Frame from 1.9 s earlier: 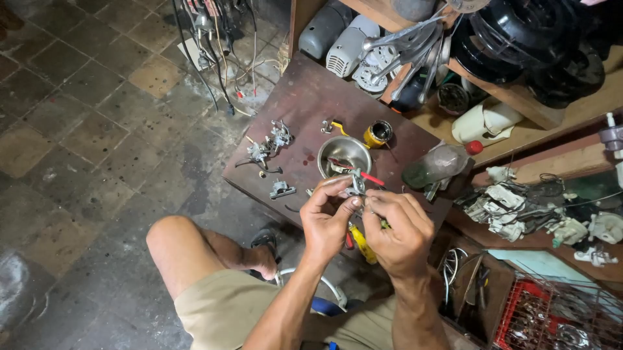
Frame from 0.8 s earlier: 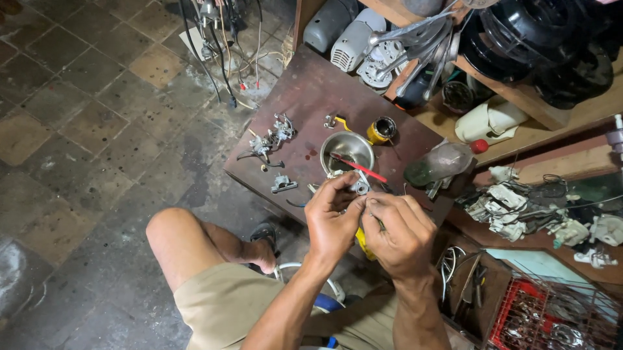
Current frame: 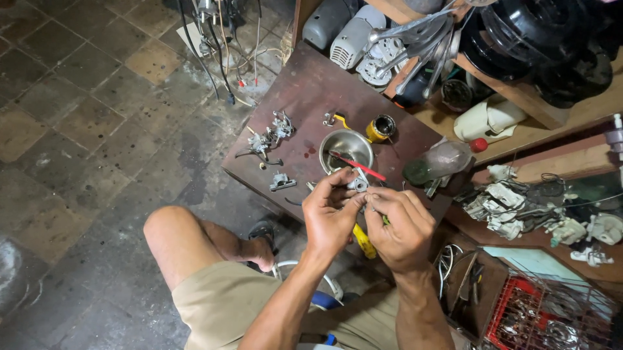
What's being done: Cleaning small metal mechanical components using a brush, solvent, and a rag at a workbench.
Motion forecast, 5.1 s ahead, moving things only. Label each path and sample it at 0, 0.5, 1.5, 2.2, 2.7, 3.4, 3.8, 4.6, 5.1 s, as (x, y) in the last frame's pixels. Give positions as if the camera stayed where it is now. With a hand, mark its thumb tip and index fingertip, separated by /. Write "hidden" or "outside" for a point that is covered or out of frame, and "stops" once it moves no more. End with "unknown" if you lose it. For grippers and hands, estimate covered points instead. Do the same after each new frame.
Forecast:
small grey metal valve assembly: (358, 182) (357, 180) (356, 178) (376, 190) (364, 186) (331, 171) (314, 168) (319, 172) (325, 162)
red toothbrush: (360, 167) (360, 167) (360, 167) (360, 167) (360, 167) (360, 167) (360, 167) (350, 157) (360, 153)
thin metal pick: (367, 193) (367, 193) (367, 191) (383, 197) (378, 205) (397, 189) (363, 204) hidden hidden
left hand: (366, 194)/(349, 171) (359, 193)/(350, 172) (362, 189)/(346, 169) (376, 197)/(372, 188) (358, 186)/(362, 187) (329, 174)/(327, 175) (318, 175)/(304, 172) (324, 178)/(315, 161) (324, 162)/(328, 154)
right hand: (373, 192)/(369, 202) (367, 194)/(364, 205) (375, 190)/(369, 200) (380, 199)/(387, 206) (380, 208)/(384, 220) (399, 197)/(406, 197) (365, 204)/(371, 203) (356, 170)/(355, 166) (365, 168)/(363, 166)

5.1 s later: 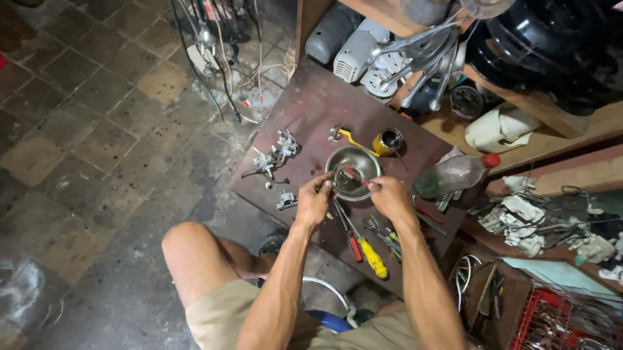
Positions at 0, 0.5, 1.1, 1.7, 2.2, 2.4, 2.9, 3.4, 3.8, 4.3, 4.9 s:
small grey metal valve assembly: (330, 181) (340, 176) (333, 174) (353, 174) (356, 171) (353, 172) (357, 177) (354, 170) (341, 167) (353, 174) (348, 173)
red toothbrush: (362, 181) (372, 185) (363, 189) (384, 184) (393, 173) (378, 175) (376, 187) (393, 174) (384, 176) (373, 178) (373, 183)
left hand: (329, 181)/(333, 172) (347, 177)/(345, 168) (346, 185)/(331, 163) (360, 183)/(360, 168) (357, 180)/(354, 162) (365, 185)/(346, 157) (367, 190)/(349, 159) (362, 182)/(352, 155) (353, 181)/(343, 160) (364, 181)/(352, 164) (362, 182)/(351, 165)
right hand: (371, 186)/(369, 184) (373, 196)/(370, 190) (360, 198)/(360, 194) (385, 192)/(381, 187) (394, 187)/(390, 181) (380, 193)/(377, 185) (377, 199)/(375, 192) (390, 190)/(388, 184) (363, 193)/(360, 190) (371, 196)/(369, 189) (375, 196)/(375, 189)

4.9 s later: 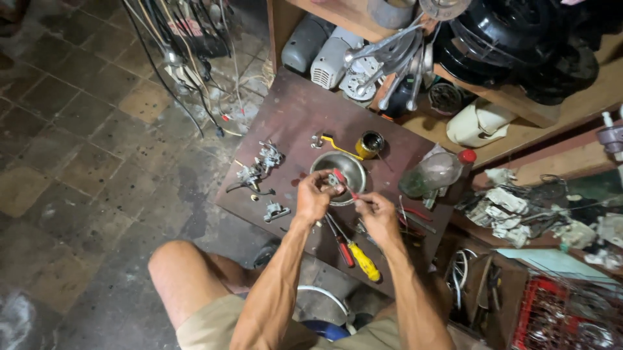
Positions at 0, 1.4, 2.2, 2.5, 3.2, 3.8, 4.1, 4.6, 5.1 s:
small grey metal valve assembly: (332, 181) (330, 181) (325, 173) (324, 171) (331, 170) (328, 161) (330, 161) (337, 161) (351, 155)
red toothbrush: (349, 191) (350, 189) (352, 188) (353, 187) (351, 189) (365, 193) (363, 198) (356, 196) (374, 202)
left hand: (345, 188)/(334, 173) (343, 185)/(335, 173) (321, 173)/(318, 173) (320, 173)/(315, 172) (329, 172)/(326, 169) (321, 164)/(323, 160) (324, 165)/(324, 161) (341, 170)/(324, 149) (354, 168)/(338, 145)
right hand: (360, 201)/(360, 194) (362, 202)/(359, 197) (348, 200)/(347, 199) (366, 201)/(364, 196) (354, 206)/(353, 198) (368, 206)/(368, 199) (366, 208)/(367, 202) (359, 198)/(358, 194) (388, 237)/(388, 234)

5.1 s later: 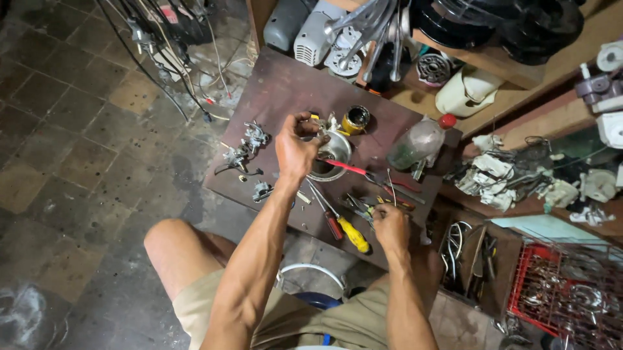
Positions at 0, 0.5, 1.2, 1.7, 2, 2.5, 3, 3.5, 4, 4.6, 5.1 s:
small grey metal valve assembly: (326, 127) (312, 157) (315, 155) (321, 156) (320, 158) (327, 162) (336, 161) (344, 164) (357, 170) stops
left hand: (329, 140)/(312, 118) (318, 165)/(295, 150) (314, 161)/(295, 147) (318, 167)/(305, 150) (318, 166)/(308, 159) (324, 169)/(317, 164) (330, 172)/(319, 163) (338, 170)/(304, 145) (349, 174)/(307, 144) (354, 177)/(294, 130) (356, 172)/(314, 136)
right hand: (374, 210)/(374, 207) (355, 200)/(353, 195) (340, 200)/(339, 200) (342, 200)/(335, 195) (339, 205)/(338, 199) (361, 182)/(364, 178) (357, 175)/(361, 170) (361, 174)/(365, 169) (377, 173)/(381, 171) (375, 165)/(380, 162) (371, 162)/(375, 158)

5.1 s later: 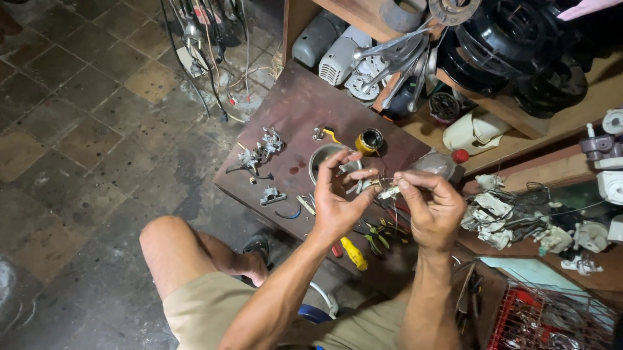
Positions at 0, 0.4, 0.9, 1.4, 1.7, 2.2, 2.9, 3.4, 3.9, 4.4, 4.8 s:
small grey metal valve assembly: (382, 188) (380, 188) (382, 187) (383, 192) (380, 197) (392, 206) (395, 212) (394, 215) (394, 218) (391, 209) (389, 210)
fine cleaning wire: (389, 179) (395, 180) (404, 181) (403, 189) (400, 194) (406, 203) (415, 217) (413, 220) (420, 217) (419, 203) hidden
left hand: (381, 189)/(347, 149) (383, 195)/(366, 169) (383, 200)/(365, 169) (382, 202)/(367, 175) (379, 205)/(365, 184) (372, 208)/(369, 204) (376, 221)/(372, 217) (378, 217)/(373, 215) (389, 230)/(376, 209) (380, 220)/(373, 201) (383, 219)/(369, 200)
right hand: (399, 181)/(404, 177) (406, 182)/(411, 180) (415, 183)/(422, 183) (414, 191)/(422, 192) (413, 201)/(420, 196) (430, 216)/(450, 196) (428, 218)/(435, 215) (426, 217)/(434, 211) (427, 222)/(434, 215) (426, 221)/(429, 203) (427, 206)/(424, 204)

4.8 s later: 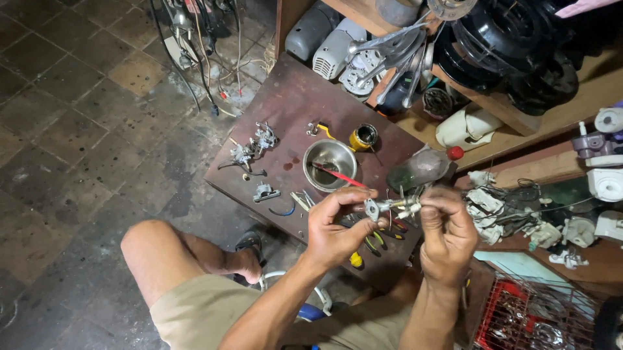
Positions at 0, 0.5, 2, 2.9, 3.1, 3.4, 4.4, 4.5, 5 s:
small grey metal valve assembly: (388, 208) (388, 211) (389, 213) (391, 191) (390, 191) (389, 191) (391, 196) (390, 196) (351, 187)
left hand: (382, 218)/(368, 198) (384, 219)/(372, 204) (388, 226)/(374, 203) (400, 204)/(365, 166) (400, 203)/(367, 168) (399, 201)/(363, 168) (400, 206)/(370, 173) (401, 207)/(369, 173) (345, 189)/(346, 174)
right hand: (427, 204)/(423, 202) (418, 204)/(411, 205) (417, 202)/(413, 207) (400, 204)/(390, 207) (405, 202)/(395, 206) (406, 199)/(397, 201) (403, 205)/(396, 212) (401, 204)/(394, 209) (377, 189)/(376, 191)

